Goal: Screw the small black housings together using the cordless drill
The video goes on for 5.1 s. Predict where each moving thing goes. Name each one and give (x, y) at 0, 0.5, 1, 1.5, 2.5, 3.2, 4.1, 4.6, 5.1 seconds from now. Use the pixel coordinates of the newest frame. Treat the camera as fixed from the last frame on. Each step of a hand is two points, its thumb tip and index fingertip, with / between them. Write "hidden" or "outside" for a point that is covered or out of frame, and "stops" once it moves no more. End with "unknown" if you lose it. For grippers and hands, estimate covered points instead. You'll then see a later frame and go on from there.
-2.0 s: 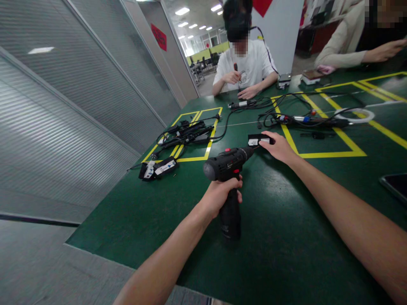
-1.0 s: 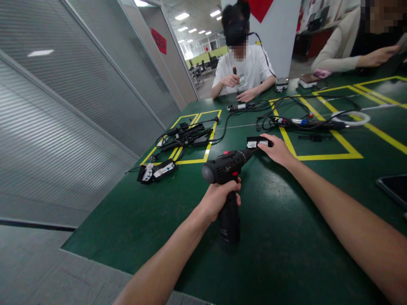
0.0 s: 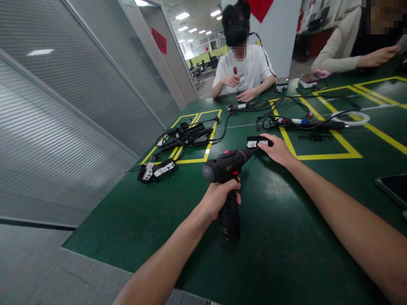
black cordless drill: (226, 177) (226, 177) (226, 177) (227, 177) (222, 176) (244, 220) (263, 220) (259, 221) (259, 221)
left hand: (241, 185)/(242, 181) (240, 184)/(242, 181) (240, 184)/(242, 181) (240, 185)/(242, 181) (237, 185)/(238, 177) (239, 222)/(245, 201) (259, 234)/(264, 194) (256, 153)/(260, 142) (257, 149)/(258, 138)
right hand: (260, 144)/(260, 135) (260, 144)/(260, 135) (260, 144)/(260, 135) (260, 144)/(260, 135) (260, 144)/(260, 135) (264, 140)/(261, 133) (267, 141)/(261, 137) (267, 141)/(262, 138) (272, 126)/(266, 123)

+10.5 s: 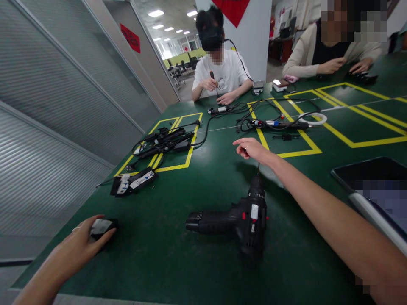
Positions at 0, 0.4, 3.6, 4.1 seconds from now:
small black housing with white labels: hidden (76, 245) hidden (171, 186)
right hand: (241, 148)/(234, 145) (220, 165)/(213, 157) (260, 144)/(253, 144) (259, 144)/(253, 144)

